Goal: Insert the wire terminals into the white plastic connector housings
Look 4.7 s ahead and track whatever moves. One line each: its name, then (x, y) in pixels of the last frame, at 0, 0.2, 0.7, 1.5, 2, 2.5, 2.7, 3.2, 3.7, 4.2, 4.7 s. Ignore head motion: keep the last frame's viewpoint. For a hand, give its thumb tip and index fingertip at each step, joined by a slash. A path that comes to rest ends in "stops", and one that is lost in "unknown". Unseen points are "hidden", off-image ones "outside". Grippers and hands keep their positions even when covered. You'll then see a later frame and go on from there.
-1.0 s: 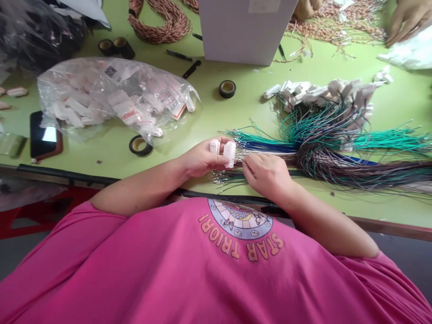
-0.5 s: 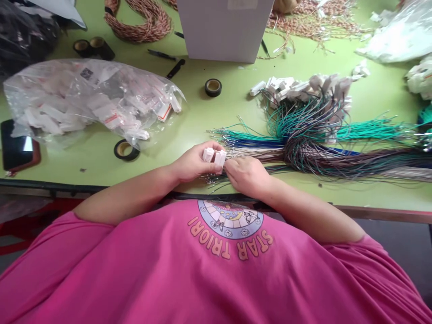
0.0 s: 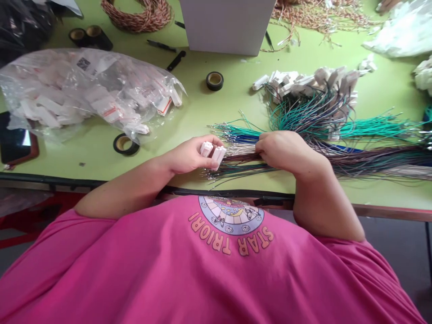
white plastic connector housing: (218, 157) (217, 157) (217, 159) (220, 151) (221, 156) (220, 159) (221, 158) (237, 140) stops
white plastic connector housing: (207, 148) (206, 148) (206, 150) (206, 144) (209, 150) (211, 152) (212, 152) (224, 133) (222, 134) (226, 137) (226, 136)
thin brown wire: hidden hidden (256, 154) (231, 154) hidden hidden hidden hidden hidden hidden hidden
thin white wire: hidden hidden hidden hidden hidden hidden (257, 143) (246, 142) (243, 143) stops
left hand: (220, 167)/(222, 150) (220, 167)/(222, 151) (219, 169)/(222, 151) (224, 159)/(224, 141) (225, 166)/(226, 149) (223, 167)/(225, 154) (223, 166)/(226, 152) (241, 146)/(241, 131) (239, 147)/(238, 132) (242, 150)/(239, 136) (242, 151)/(238, 136)
right hand: (266, 151)/(262, 157) (266, 152)/(264, 157) (265, 150)/(265, 156) (235, 156)/(236, 162) (247, 148)/(245, 152) (261, 144)/(258, 148) (264, 144)/(261, 148) (253, 141)/(249, 145) (251, 144)/(248, 150) (246, 145)/(244, 153) (244, 145)/(244, 153)

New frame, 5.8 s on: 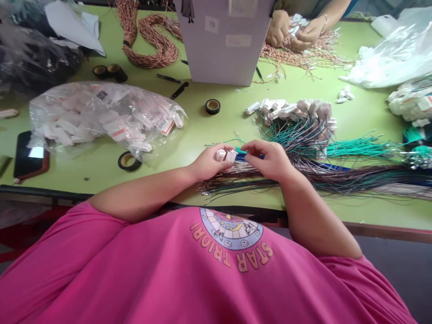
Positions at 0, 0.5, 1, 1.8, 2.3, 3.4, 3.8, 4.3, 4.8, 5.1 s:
white plastic connector housing: (231, 158) (232, 157) (233, 158) (233, 162) (233, 167) (232, 158) (233, 159) (233, 158) (361, 117) (335, 114)
white plastic connector housing: (221, 155) (219, 152) (221, 154) (222, 158) (223, 162) (219, 152) (221, 156) (219, 154) (230, 162) (221, 155)
thin green wire: hidden hidden hidden hidden (246, 150) (244, 155) (241, 158) hidden hidden hidden
left hand: (235, 165)/(235, 152) (236, 162)/(236, 149) (237, 166)/(235, 152) (236, 168)/(236, 155) (236, 173)/(237, 160) (237, 162)/(234, 149) (239, 167)/(235, 154) (239, 163)/(235, 150) (239, 174)/(243, 164) (239, 164)/(231, 162)
right hand: (249, 155)/(242, 153) (250, 157)/(246, 160) (244, 160)/(242, 165) (250, 149)/(246, 150) (250, 149)/(247, 154) (248, 156)/(244, 160) (244, 159)/(243, 166) (238, 167)/(245, 167) (347, 125)/(342, 134) (336, 128)/(343, 144)

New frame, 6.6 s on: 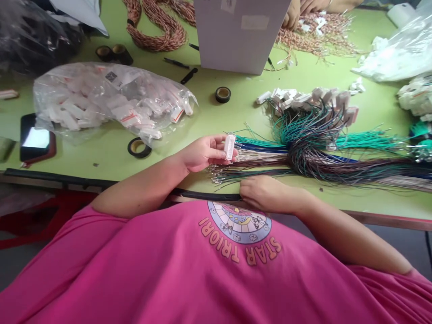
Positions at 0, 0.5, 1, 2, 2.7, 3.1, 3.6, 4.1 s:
white plastic connector housing: (229, 148) (229, 152) (230, 152) (226, 156) (227, 157) (228, 157) (231, 156) (231, 155)
thin black wire: (238, 183) (235, 163) (238, 159) hidden hidden hidden hidden hidden
thin brown wire: hidden hidden hidden hidden (241, 165) (259, 149) (242, 156) (240, 159)
left hand: (230, 156)/(235, 142) (231, 158)/(237, 141) (234, 161)/(238, 142) (226, 167)/(237, 149) (227, 168)/(237, 150) (230, 166)/(237, 150) (234, 164)/(239, 147) (234, 162)/(237, 146)
right hand: (245, 196)/(248, 200) (237, 166)/(233, 170) (242, 159)/(240, 166) (254, 161)/(253, 164) (252, 165)/(247, 166) (263, 153)/(258, 150) (251, 156)/(243, 158) (247, 159)/(246, 165)

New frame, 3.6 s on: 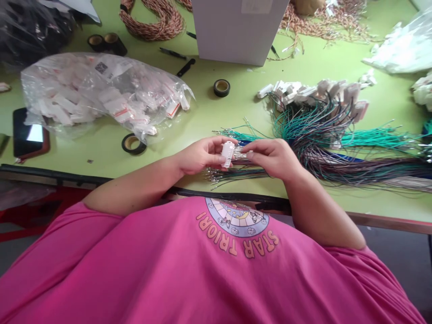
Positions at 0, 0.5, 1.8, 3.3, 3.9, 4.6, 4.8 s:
white plastic connector housing: (227, 154) (227, 153) (225, 156) (225, 163) (226, 163) (228, 162) (238, 149)
left hand: (230, 163)/(237, 144) (230, 161)/(234, 143) (231, 160)/(232, 153) (228, 170)/(232, 160) (230, 171)/(235, 158) (227, 170)/(235, 158) (233, 162)/(244, 149)
right hand: (248, 154)/(241, 156) (244, 158)/(243, 163) (236, 164)/(234, 166) (258, 154)/(257, 159) (257, 155)/(254, 158) (265, 154)/(260, 158) (275, 145)/(269, 147)

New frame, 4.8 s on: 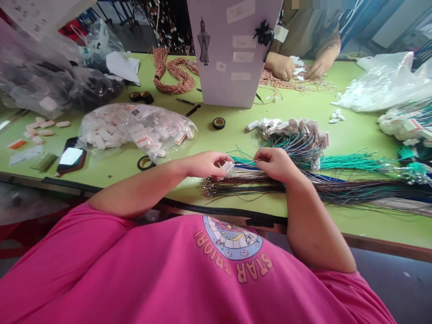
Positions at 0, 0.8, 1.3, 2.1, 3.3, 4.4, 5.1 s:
thin white wire: (252, 160) (252, 152) (252, 148) (239, 164) (237, 165) hidden hidden
left hand: (223, 178)/(233, 168) (229, 173)/(236, 164) (230, 177)/(238, 169) (233, 166)/(238, 154) (234, 170)/(236, 159) (231, 177)/(234, 169) (235, 168)/(238, 159)
right hand: (258, 165)/(255, 167) (256, 156)/(254, 155) (252, 155)/(249, 156) (243, 165)/(240, 170) (239, 167)/(242, 174) (247, 166)/(245, 170) (244, 166)/(242, 171)

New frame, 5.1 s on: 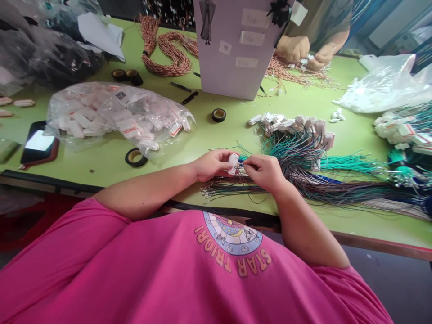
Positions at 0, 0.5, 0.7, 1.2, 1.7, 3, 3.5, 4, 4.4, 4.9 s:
white plastic connector housing: (233, 163) (234, 163) (235, 164) (231, 170) (231, 170) (233, 163) (232, 163) (233, 162) (360, 145) (330, 156)
thin green wire: hidden hidden hidden hidden (250, 158) (243, 161) (241, 163) hidden hidden hidden
left hand: (238, 167)/(240, 157) (238, 169)/(238, 160) (239, 169)/(238, 160) (235, 175)/(236, 166) (235, 175)/(237, 166) (237, 167)/(240, 157) (237, 168)/(239, 157) (240, 166)/(236, 155) (235, 173)/(238, 159) (209, 150)/(212, 146)
right hand: (246, 164)/(243, 169) (240, 166)/(238, 170) (241, 166)/(239, 172) (251, 158)/(249, 162) (255, 158)/(251, 160) (249, 162)/(243, 165) (248, 165)/(244, 169) (238, 166)/(240, 167) (335, 151)/(333, 153) (345, 160)/(339, 164)

